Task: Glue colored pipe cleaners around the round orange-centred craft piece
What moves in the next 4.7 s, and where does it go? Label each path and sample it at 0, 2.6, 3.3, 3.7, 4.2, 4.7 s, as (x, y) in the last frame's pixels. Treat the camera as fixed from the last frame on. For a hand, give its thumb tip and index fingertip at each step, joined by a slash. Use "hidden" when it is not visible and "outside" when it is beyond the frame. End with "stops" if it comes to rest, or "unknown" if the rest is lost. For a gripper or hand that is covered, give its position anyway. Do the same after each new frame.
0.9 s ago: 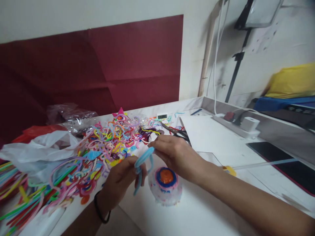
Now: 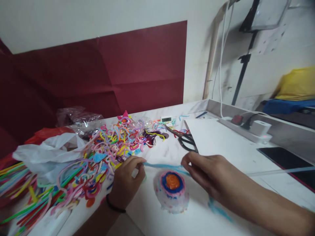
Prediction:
light blue pipe cleaner: (190, 174) (176, 191) (169, 187) (173, 195) (196, 165) (183, 202)
light blue pipe cleaner: (160, 166) (145, 204) (135, 205) (155, 228) (164, 165) (173, 224)
left hand: (140, 165)/(147, 164) (168, 180)/(168, 193) (172, 194)/(171, 211) (176, 209)/(168, 232) (159, 171)/(158, 178) (166, 181)/(170, 186)
right hand: (186, 165)/(190, 175) (196, 197)/(199, 212) (173, 190)/(173, 203) (181, 181)/(184, 199) (219, 170)/(218, 180) (201, 183)/(195, 191)

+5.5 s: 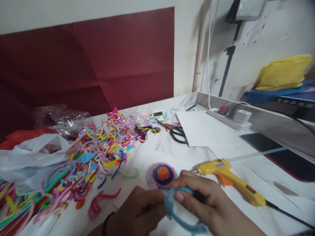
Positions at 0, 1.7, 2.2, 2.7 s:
light blue pipe cleaner: (175, 213) (207, 199) (211, 211) (217, 226)
light blue pipe cleaner: hidden (151, 184) (129, 167) (123, 163)
left hand: (171, 204)/(168, 227) (132, 155)/(129, 168) (112, 142)/(111, 144) (120, 152)/(122, 148)
right hand: (172, 191)/(169, 200) (253, 176)/(257, 198) unknown

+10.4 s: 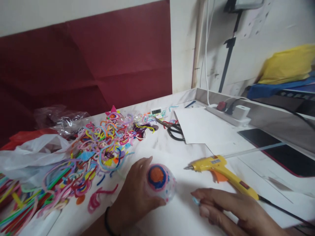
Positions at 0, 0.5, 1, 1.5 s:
light blue pipe cleaner: hidden (184, 197) (179, 197) (175, 185)
left hand: (166, 205)/(153, 161) (158, 188)/(158, 165) (159, 187)/(160, 167) (161, 195)/(154, 162)

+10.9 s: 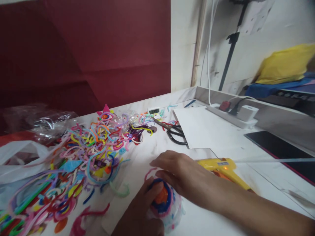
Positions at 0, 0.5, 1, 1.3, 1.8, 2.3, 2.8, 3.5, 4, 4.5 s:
light blue pipe cleaner: hidden hidden (129, 210) (127, 183) stops
left hand: (155, 207)/(158, 186) (152, 208)/(158, 192) (128, 178)/(124, 189) (131, 181)/(132, 172) (162, 207)/(152, 178) (162, 207)/(154, 178) (164, 209)/(155, 178) (164, 209)/(156, 177) (162, 220)/(154, 178) (158, 220)/(157, 178)
right hand: (159, 171)/(151, 172) (161, 170)/(155, 176) (161, 169)/(152, 172) (161, 170)/(153, 174) (164, 169)/(155, 172) (168, 172)/(161, 178) (171, 175)/(163, 182) (172, 179)/(163, 183) (179, 210)/(160, 187) (172, 218)/(155, 187)

